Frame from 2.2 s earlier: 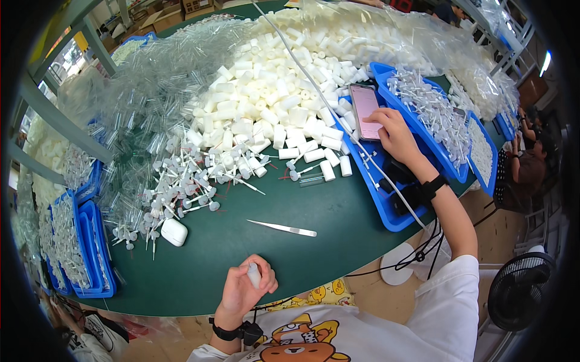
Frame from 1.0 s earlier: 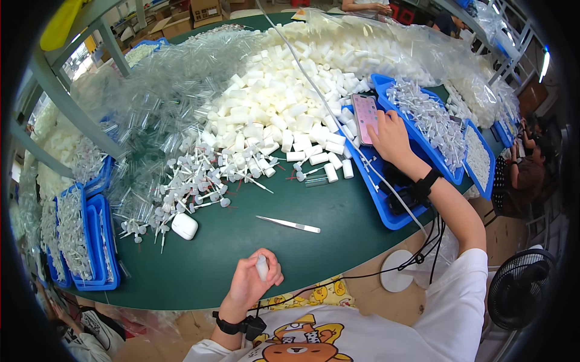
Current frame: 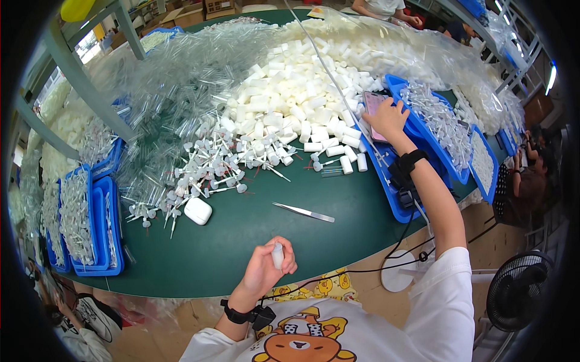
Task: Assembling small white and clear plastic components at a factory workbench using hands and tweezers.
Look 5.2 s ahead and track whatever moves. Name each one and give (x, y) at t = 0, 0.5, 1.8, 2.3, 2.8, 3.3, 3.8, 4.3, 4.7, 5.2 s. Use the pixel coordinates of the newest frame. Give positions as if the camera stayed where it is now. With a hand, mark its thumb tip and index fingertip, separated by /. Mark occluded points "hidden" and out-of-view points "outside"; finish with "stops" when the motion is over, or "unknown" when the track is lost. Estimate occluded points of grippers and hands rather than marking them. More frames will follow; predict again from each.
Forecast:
metal tweezers: (304, 212) (304, 212) (303, 213) (320, 215) (333, 269) (312, 274) (311, 269) (316, 268) (315, 277) (310, 278)
white cylindrical component with pin and red wires: (277, 256) (278, 255) (288, 257) (279, 255) (274, 242) (267, 250) (275, 252) (282, 253) (273, 257) (263, 264)
left hand: (271, 243)/(287, 251) (272, 243)/(287, 250) (286, 260)/(292, 243) (265, 235)/(284, 255) (254, 229)/(278, 236) (238, 248)/(261, 223) unknown
right hand: (365, 117)/(389, 104) (365, 116)/(390, 105) (322, 237)/(326, 224) (323, 224)/(326, 221) (327, 268)/(326, 253) (313, 281)/(309, 265) (314, 276)/(311, 262) (313, 273)/(313, 261) (313, 279)/(312, 267) (313, 287)/(313, 272)

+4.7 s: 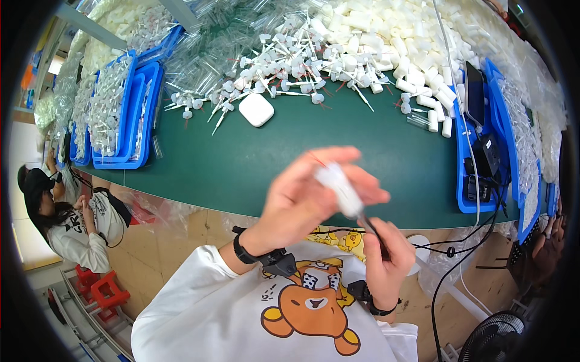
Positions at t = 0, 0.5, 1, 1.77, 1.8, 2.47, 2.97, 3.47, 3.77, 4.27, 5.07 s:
metal tweezers: (372, 231) (370, 230) (374, 234) (311, 190) (324, 181) (391, 150) (390, 161) stops
white cylindrical component with pin and red wires: (340, 189) (330, 194) (344, 207) (168, 164) (167, 163) (184, 133) stops
left hand: (316, 178)/(338, 132) (312, 206)/(325, 153) (335, 222)/(348, 174) (162, 164)/(165, 147) (160, 161)/(164, 145) (167, 152)/(167, 137) (212, 156)/(180, 135) (268, 279)/(198, 218) (270, 304)/(233, 255) (343, 272)/(311, 258) (212, 171)/(204, 152)
right hand: (364, 232)/(370, 217) (363, 241)/(373, 225) (368, 235)/(378, 221) (334, 203)/(332, 192) (345, 196)/(346, 186) (390, 176)/(403, 162) (388, 169)/(410, 154) (296, 292)/(397, 247) (248, 311)/(254, 286) (240, 314)/(210, 291) (212, 75)/(216, 60)

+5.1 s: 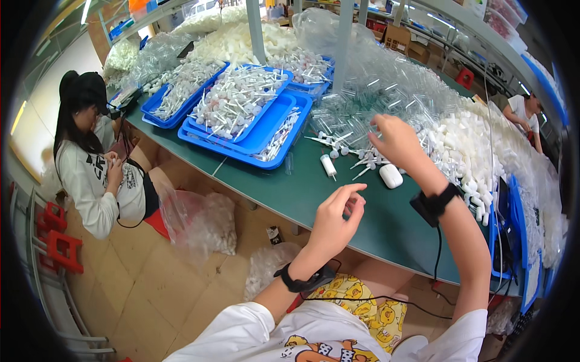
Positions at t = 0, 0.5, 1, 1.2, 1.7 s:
clear plastic tube: hidden (371, 122) (372, 191) (360, 208) (358, 209)
left hand: (362, 200)/(364, 183) (348, 192)/(349, 190) (351, 199)/(351, 186) (364, 216)/(369, 199) (364, 223)/(362, 191)
right hand: (371, 135)/(377, 127) (373, 127)/(382, 124) (374, 191)/(376, 187) (432, 142)/(432, 138) (429, 137)/(435, 141)

